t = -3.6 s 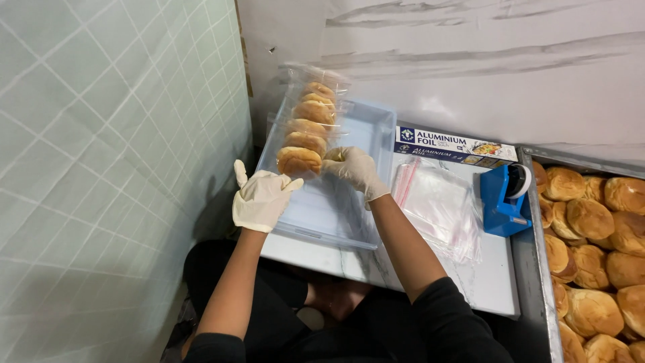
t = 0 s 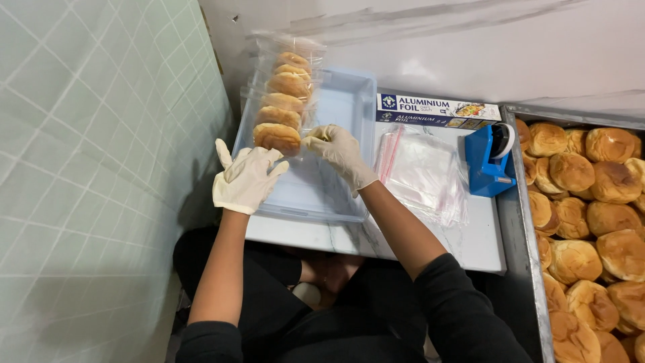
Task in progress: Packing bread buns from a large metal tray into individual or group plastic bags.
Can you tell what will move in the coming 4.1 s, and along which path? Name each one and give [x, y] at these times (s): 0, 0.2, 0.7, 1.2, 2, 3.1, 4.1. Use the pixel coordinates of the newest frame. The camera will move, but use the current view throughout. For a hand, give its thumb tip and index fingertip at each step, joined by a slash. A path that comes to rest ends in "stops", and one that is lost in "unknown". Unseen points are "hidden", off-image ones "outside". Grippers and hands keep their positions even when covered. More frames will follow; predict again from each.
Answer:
bread bun in a clear plastic bag: [277, 138] [278, 139] [276, 142] [278, 142] [278, 153] [274, 149] [274, 149]
left hand: [290, 171]/[280, 160] [289, 171]/[279, 165] [288, 172]/[280, 164] [278, 163]/[276, 166] [294, 159]/[273, 155] [337, 215]/[332, 201] [411, 206]/[407, 181]
right hand: [304, 144]/[308, 141] [307, 142]/[308, 140] [307, 146]/[308, 146] [356, 121]/[357, 123] [484, 216]/[490, 208] [462, 206]/[469, 202] [413, 177]/[423, 157]

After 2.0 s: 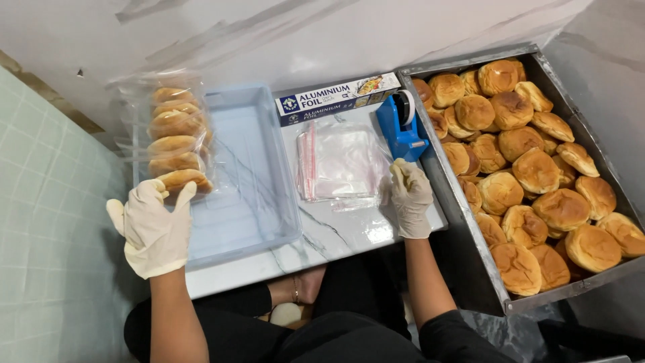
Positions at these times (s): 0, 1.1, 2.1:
left hand: [190, 187]/[165, 192] [255, 227]/[244, 216] [328, 188]/[317, 165]
right hand: [396, 171]/[399, 162] [376, 169]/[380, 163] [327, 157]/[330, 133]

